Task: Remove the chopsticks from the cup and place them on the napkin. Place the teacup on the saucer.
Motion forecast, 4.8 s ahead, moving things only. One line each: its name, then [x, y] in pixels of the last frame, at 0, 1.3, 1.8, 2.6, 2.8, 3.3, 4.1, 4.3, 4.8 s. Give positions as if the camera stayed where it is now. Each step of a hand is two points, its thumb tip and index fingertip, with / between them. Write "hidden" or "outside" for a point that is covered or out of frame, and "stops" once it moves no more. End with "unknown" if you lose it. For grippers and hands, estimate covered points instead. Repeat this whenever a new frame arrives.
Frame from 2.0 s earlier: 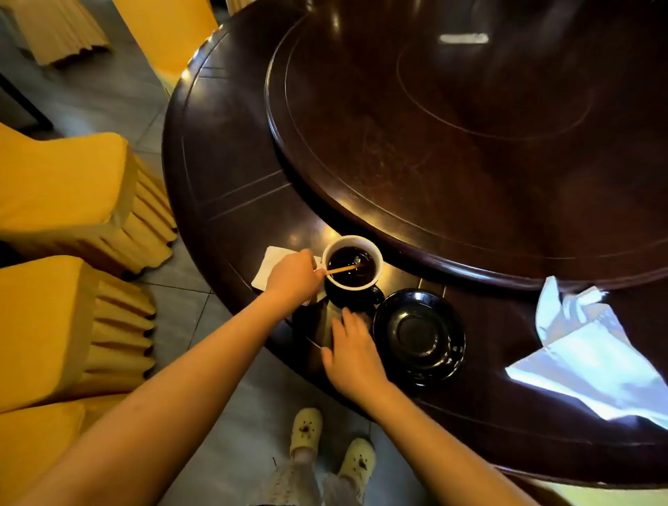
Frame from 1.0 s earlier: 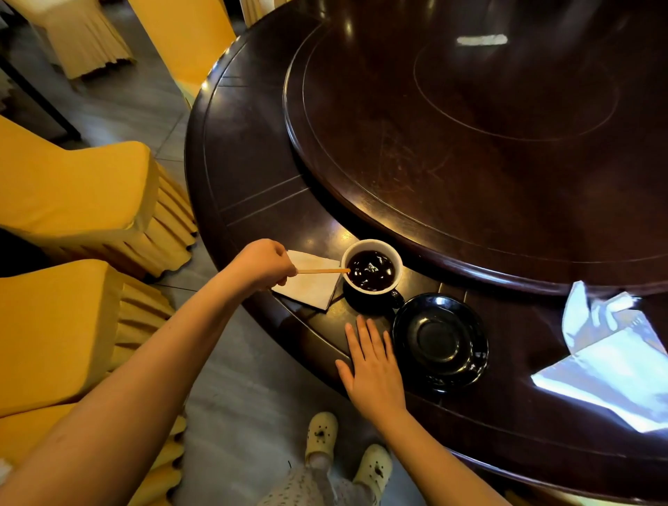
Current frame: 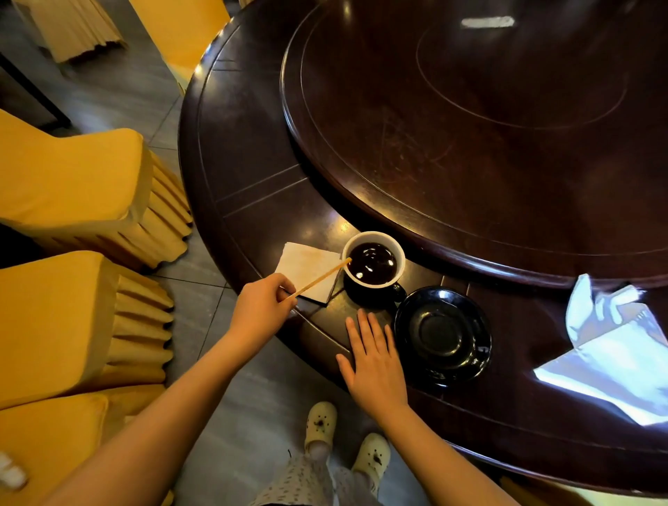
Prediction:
thin wooden stir stick (chopstick): [318, 279] [300, 292] stops
black teacup with white interior: [374, 265] [374, 265] [373, 263] [424, 277] [457, 298] [458, 326] [446, 317] stops
black saucer: [443, 335] [443, 335] [443, 335] [443, 335] [443, 335] [441, 337] [437, 325] stops
left hand: [294, 296]/[294, 294] [336, 337]/[336, 321] [364, 353]/[352, 316] [368, 347]/[353, 316] [384, 338]/[371, 324] [394, 330]/[397, 341] [390, 314]/[396, 324] [391, 313]/[397, 322] [393, 321]/[394, 316]
right hand: [340, 354]/[353, 320] [356, 331]/[351, 319] [391, 288]/[397, 296] [449, 304]/[450, 316] [483, 328]/[485, 341] [487, 352]/[493, 367] [482, 340]/[481, 351] [481, 342]/[486, 355] [483, 344]/[483, 341]

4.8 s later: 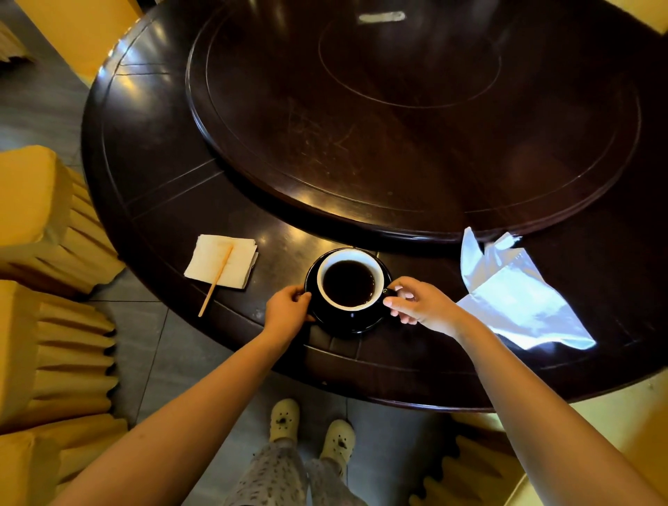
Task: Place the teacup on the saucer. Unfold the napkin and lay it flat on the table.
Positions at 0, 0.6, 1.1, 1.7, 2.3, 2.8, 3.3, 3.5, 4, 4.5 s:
white cloth napkin: [519, 296] [519, 296] [506, 292] [487, 288] [513, 268] [567, 157] [520, 135] [528, 110] [573, 33] [502, 211]
left hand: [307, 294]/[311, 291] [304, 310]/[309, 313] [410, 349]/[410, 329] [451, 319]/[452, 319] [560, 178]/[587, 190] outside outside outside outside [429, 260]/[425, 262]
right hand: [385, 301]/[386, 299] [435, 312]/[429, 309] [508, 326]/[514, 309] [514, 319]/[513, 311] [592, 200]/[600, 215] outside outside outside outside outside/[660, 271]

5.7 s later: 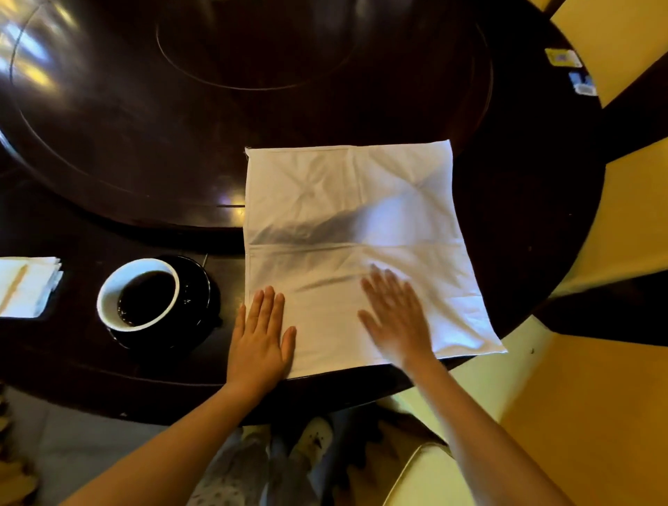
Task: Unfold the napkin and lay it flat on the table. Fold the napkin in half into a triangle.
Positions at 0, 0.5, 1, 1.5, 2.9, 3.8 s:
white cloth napkin: [358, 256] [361, 256] [360, 260] [359, 265] [387, 285] [401, 294]
left hand: [290, 327]/[275, 296] [301, 307]/[289, 282] [317, 279]/[299, 249] [344, 197]/[331, 169] [481, 298]/[482, 297] [496, 347]/[498, 347]
right hand: [363, 312]/[367, 281] [390, 260]/[401, 242] [416, 237]/[427, 217] [419, 231]/[432, 213] [493, 330]/[495, 322] [495, 346]/[495, 343]

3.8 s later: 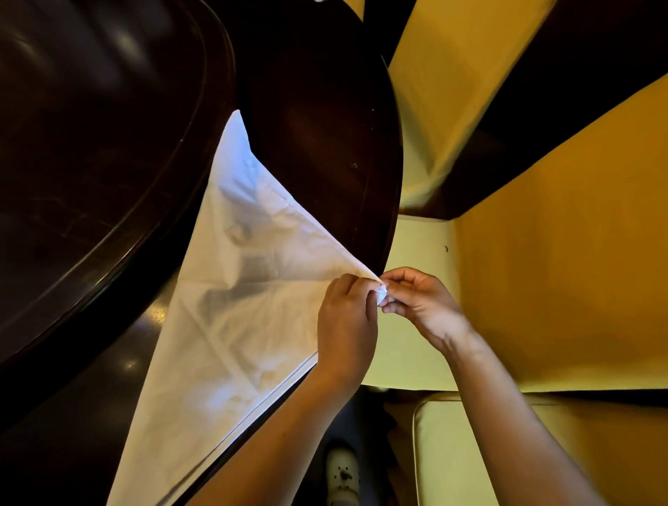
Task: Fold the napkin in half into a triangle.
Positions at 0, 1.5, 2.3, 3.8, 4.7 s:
white cloth napkin: [245, 308] [252, 317] [263, 314] [237, 309] [242, 308]
left hand: [375, 289]/[378, 286] [242, 308]/[207, 288] [244, 304]/[212, 287] [166, 398]/[117, 379] [127, 411]/[107, 395]
right hand: [379, 285]/[376, 283] [231, 260]/[215, 228] [243, 197]/[236, 170] [195, 388]/[194, 345] [369, 307]/[372, 310]

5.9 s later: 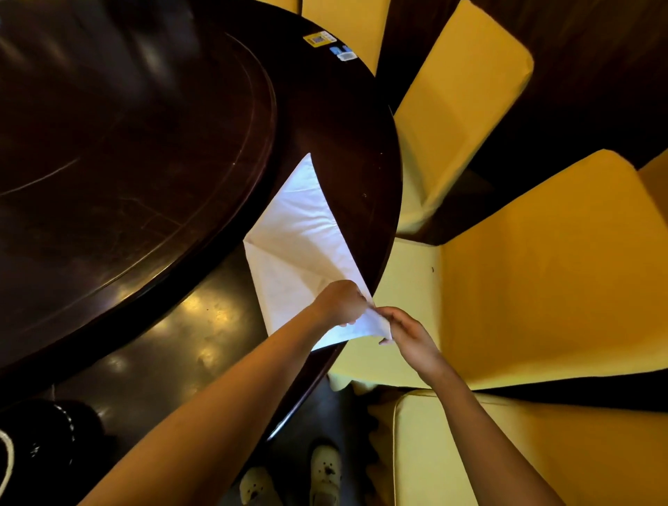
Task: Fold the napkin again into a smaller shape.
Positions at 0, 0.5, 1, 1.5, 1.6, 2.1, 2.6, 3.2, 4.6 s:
white cloth napkin: [306, 261] [310, 272] [305, 272] [302, 272] [302, 271] [295, 272] [275, 296] [283, 309] [293, 309]
left hand: [356, 305]/[357, 314] [284, 312]/[278, 293] [256, 258]/[238, 256] [235, 258]/[242, 247] [233, 258]/[243, 256] [298, 312]/[275, 285] [255, 345]/[236, 308] [259, 302]/[247, 278] [263, 284]/[252, 262]
right hand: [385, 322]/[369, 313] [388, 316]/[387, 311] [380, 313]/[377, 314] [371, 306]/[373, 308] [372, 309]/[373, 311] [366, 316]/[369, 315] [342, 340]/[339, 341] [320, 342]/[326, 329] [328, 228]/[334, 206]

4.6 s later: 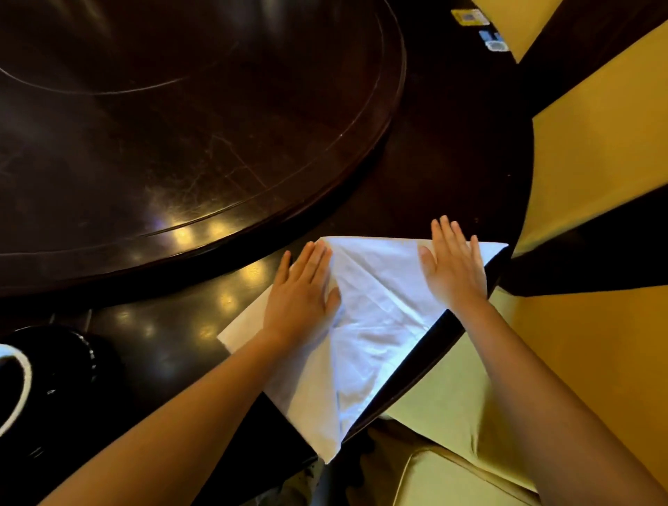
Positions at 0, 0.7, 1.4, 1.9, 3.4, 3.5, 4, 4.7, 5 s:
white cloth napkin: [353, 323] [341, 330] [329, 340] [325, 335] [300, 362] [299, 360] [304, 357] [305, 355] [304, 363]
left hand: [331, 285]/[325, 254] [337, 286]/[327, 247] [335, 279]/[328, 243] [350, 404]/[346, 359] [287, 417]/[276, 378] [304, 399]/[282, 355] [304, 398]/[282, 356] [305, 397]/[284, 358] [244, 317]/[237, 285]
right hand: [423, 246]/[437, 221] [440, 268]/[439, 264] [356, 418]/[350, 414] [395, 374]/[377, 371] [339, 314]/[346, 273] [303, 348]/[306, 302] [363, 254]/[378, 224] [378, 322]/[390, 295] [381, 382]/[395, 367]

